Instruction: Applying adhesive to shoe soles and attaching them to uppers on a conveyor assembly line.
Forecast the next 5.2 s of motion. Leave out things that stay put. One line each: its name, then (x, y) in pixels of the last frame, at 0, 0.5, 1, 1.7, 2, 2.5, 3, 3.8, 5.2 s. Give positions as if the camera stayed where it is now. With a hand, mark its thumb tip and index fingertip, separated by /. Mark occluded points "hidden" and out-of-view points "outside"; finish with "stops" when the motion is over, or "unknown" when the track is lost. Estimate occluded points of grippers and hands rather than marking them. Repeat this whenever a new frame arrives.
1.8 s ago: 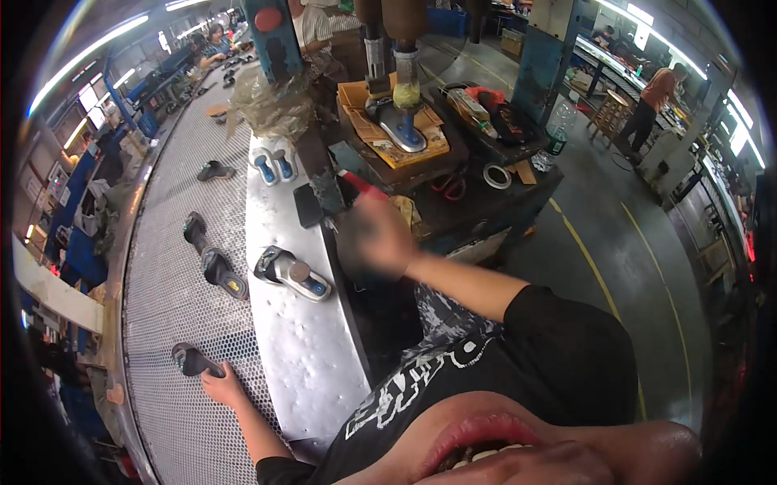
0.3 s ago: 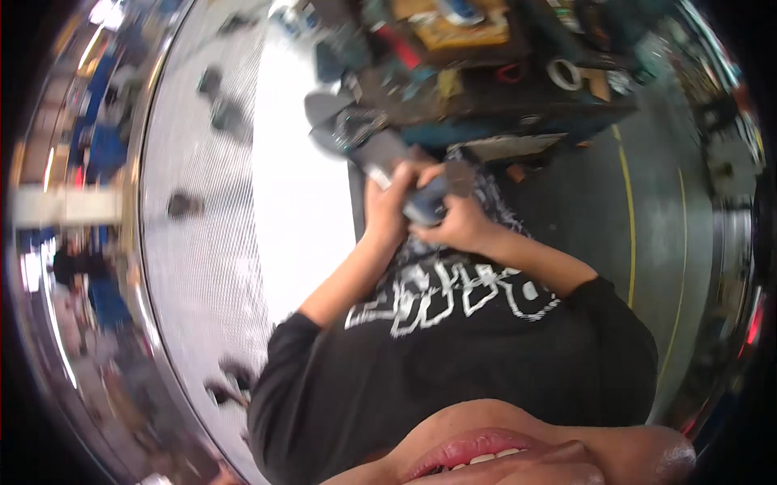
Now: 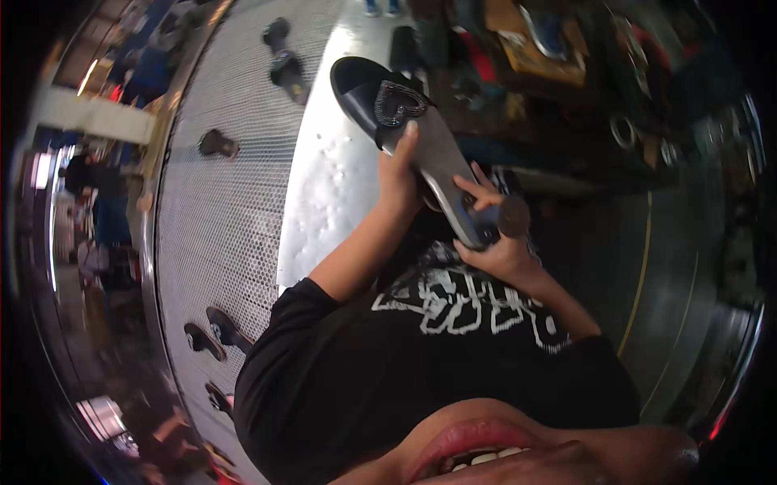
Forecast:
metal shoe last with blue post: (439, 167) (426, 150) (608, 169) (559, 34) (562, 21) (577, 24) (565, 22) (440, 137) (558, 30)
metal shoe last with blue post: (546, 34) (546, 34) (548, 10) (336, 160) (332, 162) (327, 171) (321, 191) stops
black sandal with heart buckle: (391, 115) (434, 132) (602, 141) (554, 21) (559, 11) (570, 17) (558, 13) (458, 96) (229, 110)
black sandal with heart buckle: (543, 27) (543, 27) (544, 1) (319, 148) (309, 155) (305, 169) stops
black sandal with heart buckle: (204, 341) (204, 341) (204, 341) (204, 341) (204, 341) (204, 341) (193, 326) (265, 257) (550, 19)
left hand: (406, 126)/(429, 123) (467, 173)/(462, 153) (579, 65)/(554, 20) (369, 194)/(333, 169) (379, 200)/(337, 170) (386, 198)/(339, 171) (209, 312)/(196, 334) (322, 261)/(328, 221) (468, 252)/(484, 237)
right hand: (461, 240)/(478, 209) (455, 232)/(478, 192) (580, 219)/(618, 195) (539, 69)/(571, 48) (549, 60)/(578, 38) (579, 44)/(586, 26) (561, 53)/(591, 38) (445, 187)/(474, 141) (543, 66)/(571, 44)

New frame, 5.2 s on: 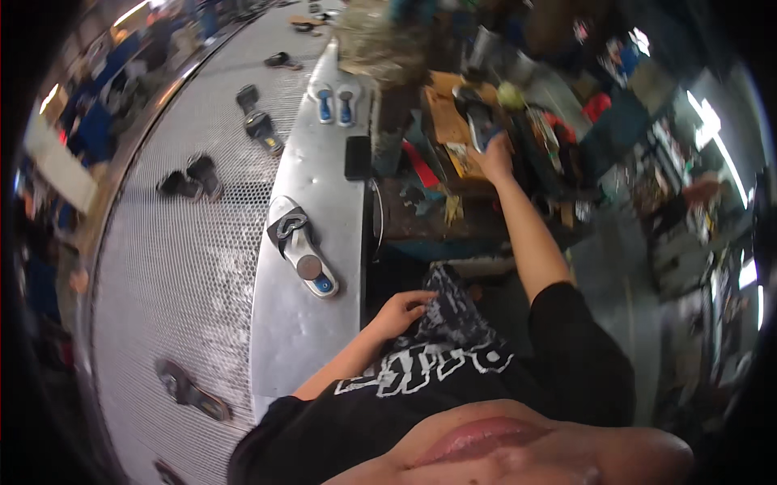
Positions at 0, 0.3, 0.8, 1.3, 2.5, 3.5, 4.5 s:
metal shoe last with blue post: (478, 120) (486, 113) (483, 115) (440, 220) (306, 226) (319, 239) (319, 239)
metal shoe last with blue post: (302, 247) (302, 247) (302, 247) (302, 247) (302, 247) (324, 309) (473, 325)
black sandal with heart buckle: (291, 230) (291, 230) (291, 230) (291, 230) (291, 230) (290, 282) (241, 206)
black sandal with heart buckle: (474, 112) (482, 103) (478, 104) (428, 195) (208, 185) (228, 158) (228, 158)
black sandal with heart buckle: (192, 388) (192, 388) (192, 388) (192, 388) (191, 394) (226, 374) (369, 263)
left hand: (423, 310)/(434, 295) (424, 307)/(434, 288) (424, 306)/(424, 282) (415, 284)/(425, 256) (257, 344)/(227, 325) (328, 350)/(321, 321) (401, 308)/(402, 295)
right hand: (466, 150)/(488, 129) (488, 131)/(513, 115) (480, 133)/(496, 121) (447, 268)/(457, 227) (312, 281)/(320, 239) (320, 337)/(314, 293) (413, 366)/(428, 327)

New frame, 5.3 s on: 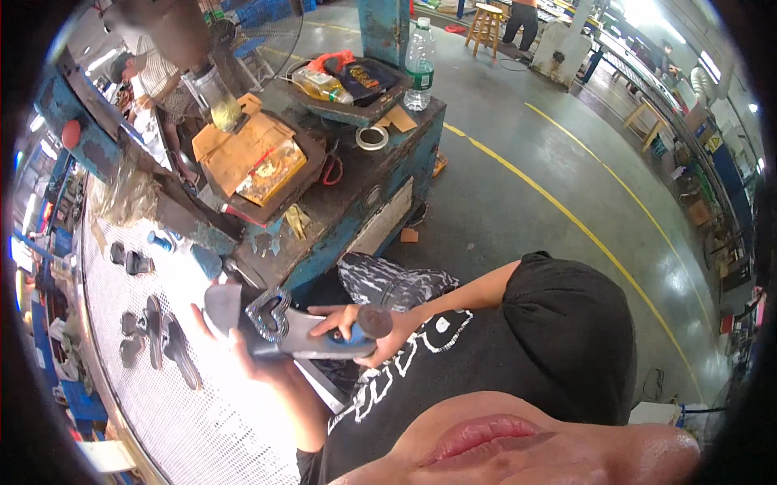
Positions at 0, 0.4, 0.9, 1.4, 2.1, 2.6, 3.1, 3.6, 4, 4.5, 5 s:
metal shoe last with blue post: (297, 330) (321, 306) (271, 194) (251, 145) (233, 141) (251, 173) (281, 409) (302, 420) (294, 411) (270, 338) (251, 157)
black sandal with heart buckle: (277, 323) (314, 310) (272, 174) (251, 133) (221, 139) (255, 150) (162, 420) stops
black sandal with heart buckle: outside outside outside outside outside outside outside outside outside (251, 326) (238, 150)
left hand: (234, 336)/(193, 304) (267, 320)/(255, 284) (294, 308)/(280, 284) (323, 300)/(314, 283) (352, 309)/(344, 292) (342, 315)/(321, 294) (323, 410)/(295, 410) outside (269, 482)/(265, 483) (299, 332)/(281, 318) (349, 317)/(336, 302)
right hand: (356, 363)/(349, 337) (378, 331)/(360, 304) (310, 221)/(296, 186) (267, 170)/(273, 140) (243, 165)/(249, 140) (259, 212)/(266, 194) (344, 377)/(321, 368) (349, 385)/(319, 379) (349, 377)/(319, 369) (339, 353)/(324, 330) (272, 185)/(266, 146)

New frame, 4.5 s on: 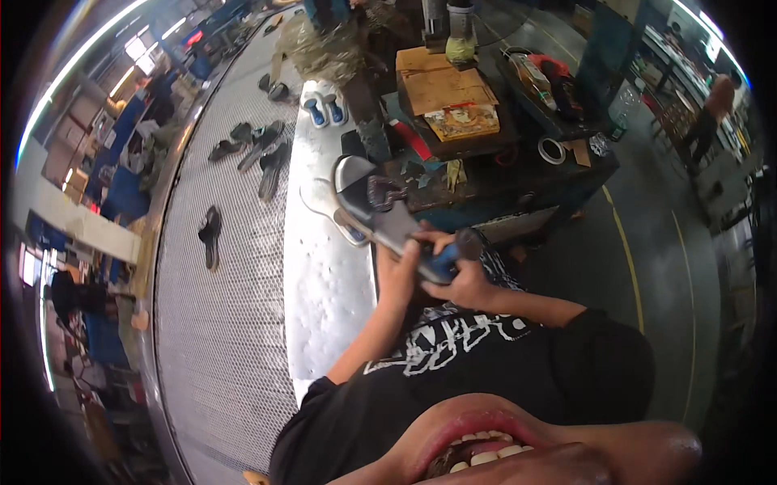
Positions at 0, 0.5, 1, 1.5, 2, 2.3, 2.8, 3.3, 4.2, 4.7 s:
metal shoe last with blue post: (395, 224) (460, 102) (460, 85) (471, 73) (461, 79) (458, 88) (361, 220) (409, 230) (437, 102) (454, 93)
black sandal with heart buckle: (380, 209) (454, 89) (452, 75) (459, 66) (452, 72) (452, 79) (344, 190) (233, 203) stops
tan sandal with heart buckle: (255, 479) (255, 479) (255, 479) (255, 479) (257, 479) (207, 400) (336, 268) (392, 216) (432, 96) (448, 89)
left hand: (408, 244)/(399, 225) (441, 270)/(440, 253) (453, 281)/(456, 257) (437, 268)/(438, 243) (273, 477)/outside (230, 416)/(216, 420) (365, 288)/(363, 261) (428, 254)/(417, 235) (460, 310)/(473, 295) (462, 316)/(475, 296)
right hand: (425, 281)/(434, 253) (460, 133)/(474, 102) (457, 115)/(473, 84) (471, 88)/(480, 70) (461, 100)/(477, 76) (459, 121)/(471, 101) (403, 283)/(408, 252) (436, 287)/(443, 257) (448, 127)/(465, 97) (477, 107)/(506, 89)

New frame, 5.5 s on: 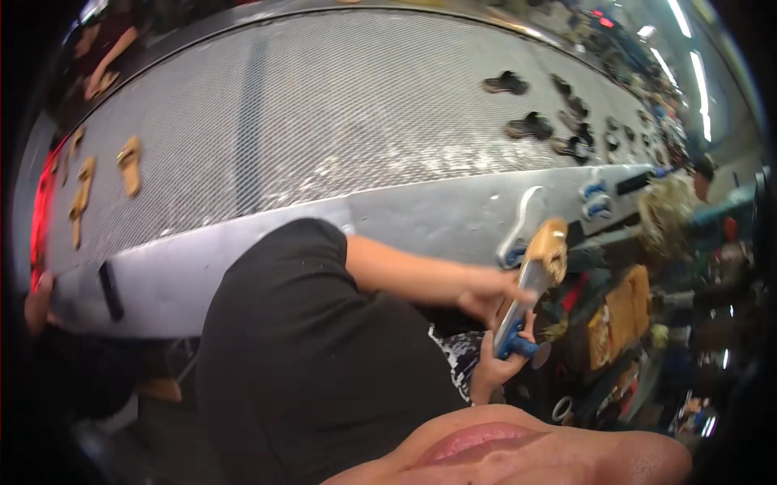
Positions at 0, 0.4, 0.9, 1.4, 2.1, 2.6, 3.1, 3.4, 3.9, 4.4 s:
metal shoe last with blue post: (524, 297) (456, 255) (452, 230) (475, 263) (621, 329) (627, 330) (631, 321) (635, 319) (555, 328) (464, 219)
tan sandal with heart buckle: (538, 267) (496, 133) stops
tan sandal with heart buckle: (130, 165) (130, 165) (138, 153) (395, 136) (632, 323) (634, 323) (635, 314) (639, 311) (570, 312) (546, 136)
left hand: (537, 292)/(545, 278) (281, 128)/(273, 116) (133, 174)/(129, 180) (364, 143)/(370, 140) (488, 348)/(496, 345) (458, 354)/(468, 362) (463, 347)/(482, 339) (455, 348)/(473, 343) (478, 341)/(519, 326) (429, 289)/(449, 281)
right hand: (497, 334)/(524, 335) (452, 307)/(472, 292) (433, 281)/(455, 267) (450, 320)/(476, 308) (593, 336)/(613, 342) (605, 328)/(626, 335) (617, 323)/(631, 334) (618, 314)/(632, 326) (516, 345)/(554, 343) (438, 262)/(470, 244)

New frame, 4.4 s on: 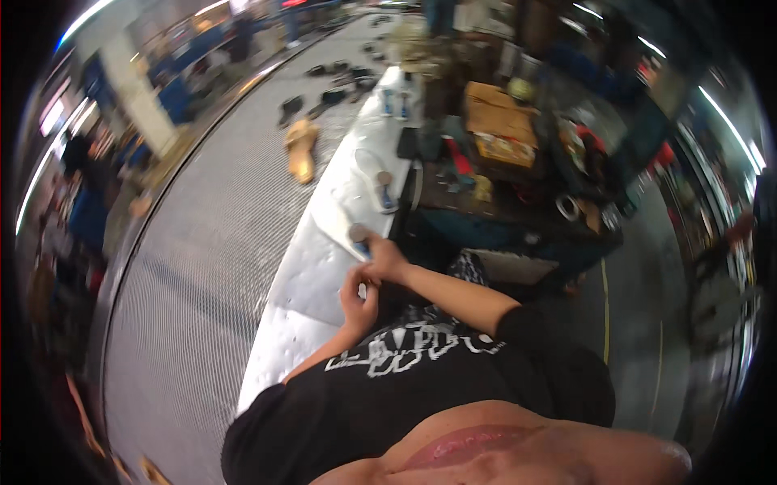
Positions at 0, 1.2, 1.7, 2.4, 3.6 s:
left hand: (370, 285)/(370, 266) (405, 311)/(412, 291) (405, 315)/(413, 296) (407, 311)/(411, 295) (471, 267)/(477, 230)

